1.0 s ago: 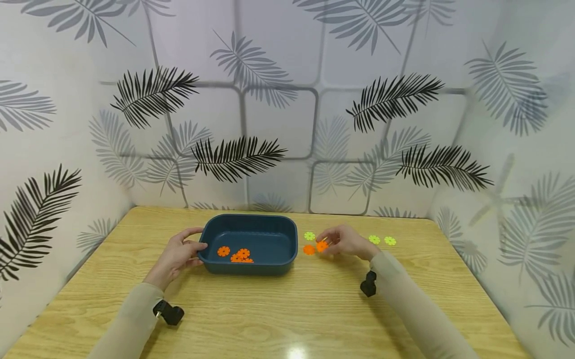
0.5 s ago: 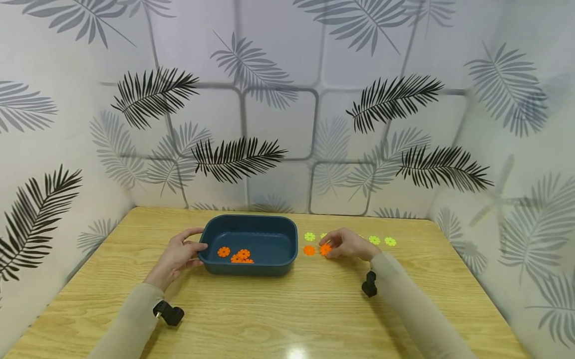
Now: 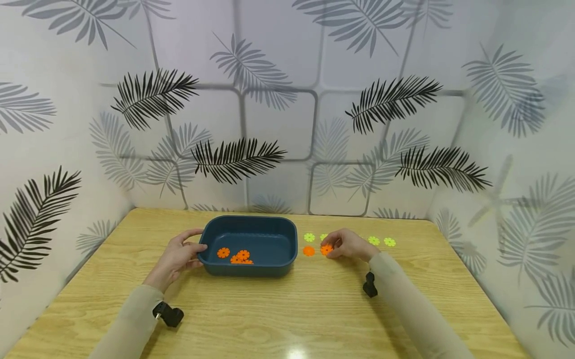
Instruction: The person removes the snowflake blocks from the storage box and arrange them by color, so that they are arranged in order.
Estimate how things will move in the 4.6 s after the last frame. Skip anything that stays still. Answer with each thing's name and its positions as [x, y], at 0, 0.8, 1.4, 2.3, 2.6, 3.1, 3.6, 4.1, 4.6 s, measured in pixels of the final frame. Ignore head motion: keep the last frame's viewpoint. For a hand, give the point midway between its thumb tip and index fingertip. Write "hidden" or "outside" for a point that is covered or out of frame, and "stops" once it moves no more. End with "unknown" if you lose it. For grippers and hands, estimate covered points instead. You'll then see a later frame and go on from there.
right hand: [323, 244] [324, 245] [318, 241] [279, 234] [271, 237] [258, 240] [248, 247] [248, 250] [251, 251]

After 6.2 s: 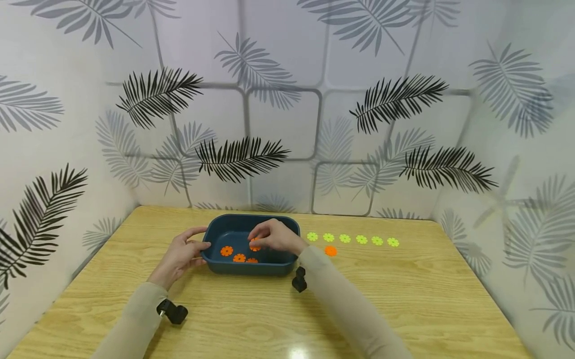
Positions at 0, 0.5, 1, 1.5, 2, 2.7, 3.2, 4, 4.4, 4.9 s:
orange snowflake block: [255, 245] [257, 244] [260, 244] [267, 242] [276, 238] [292, 237] [301, 238] [318, 243] [329, 245] [340, 249]
right hand: [255, 237] [259, 237] [263, 240] [269, 237] [278, 234] [292, 232] [300, 233] [317, 236] [327, 239] [337, 244]

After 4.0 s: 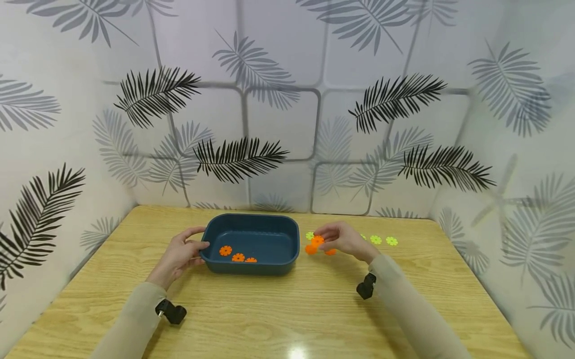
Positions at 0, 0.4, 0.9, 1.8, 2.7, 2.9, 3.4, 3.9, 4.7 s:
orange snowflake block: [317, 242] [328, 245] [339, 248] [346, 250] stops
right hand: [316, 236] [325, 239] [335, 244] [341, 245] [342, 245] [342, 245] [341, 242] [321, 235] [279, 227]

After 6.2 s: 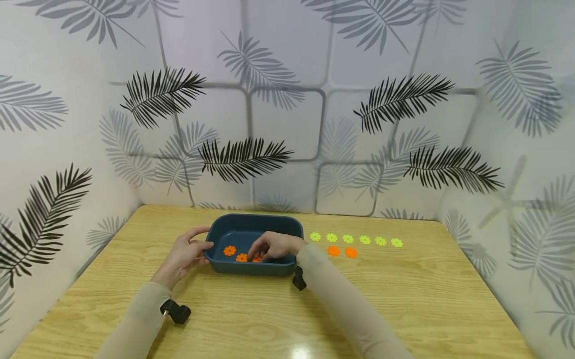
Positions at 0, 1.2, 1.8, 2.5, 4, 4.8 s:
orange snowflake block: [257, 259] [262, 250] [262, 242] [270, 240] [292, 236] [328, 243]
right hand: [259, 254] [261, 247] [263, 238] [271, 236] [290, 232] [324, 239]

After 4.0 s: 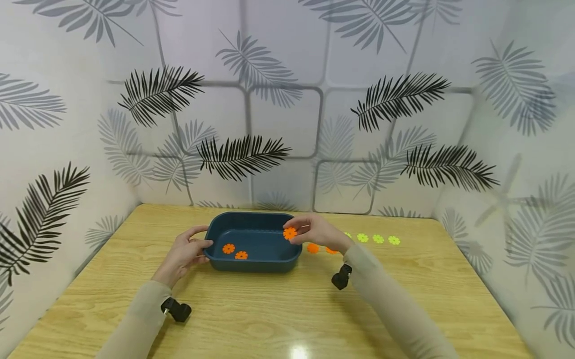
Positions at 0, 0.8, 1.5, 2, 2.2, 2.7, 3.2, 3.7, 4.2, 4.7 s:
orange snowflake block: [290, 233] [326, 240] [354, 250] [364, 252] stops
right hand: [289, 230] [322, 236] [348, 245] [356, 247] [356, 246] [357, 244] [347, 237] [324, 236] [294, 234] [281, 228]

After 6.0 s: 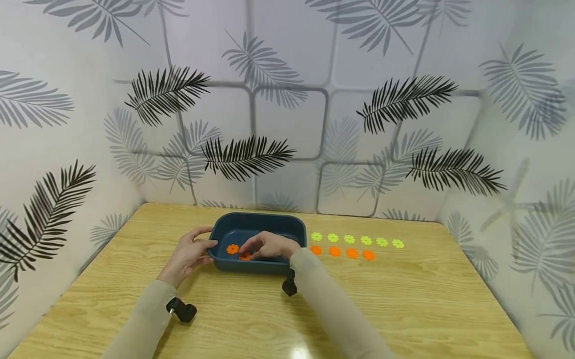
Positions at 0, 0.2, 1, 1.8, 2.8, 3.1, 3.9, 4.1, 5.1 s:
orange snowflake block: [245, 256] [248, 256] [254, 254] [255, 253] [260, 244] [271, 240] [308, 237] [315, 237] [344, 246]
right hand: [249, 250] [252, 249] [256, 249] [255, 250] [260, 240] [270, 236] [306, 231] [313, 232] [340, 241]

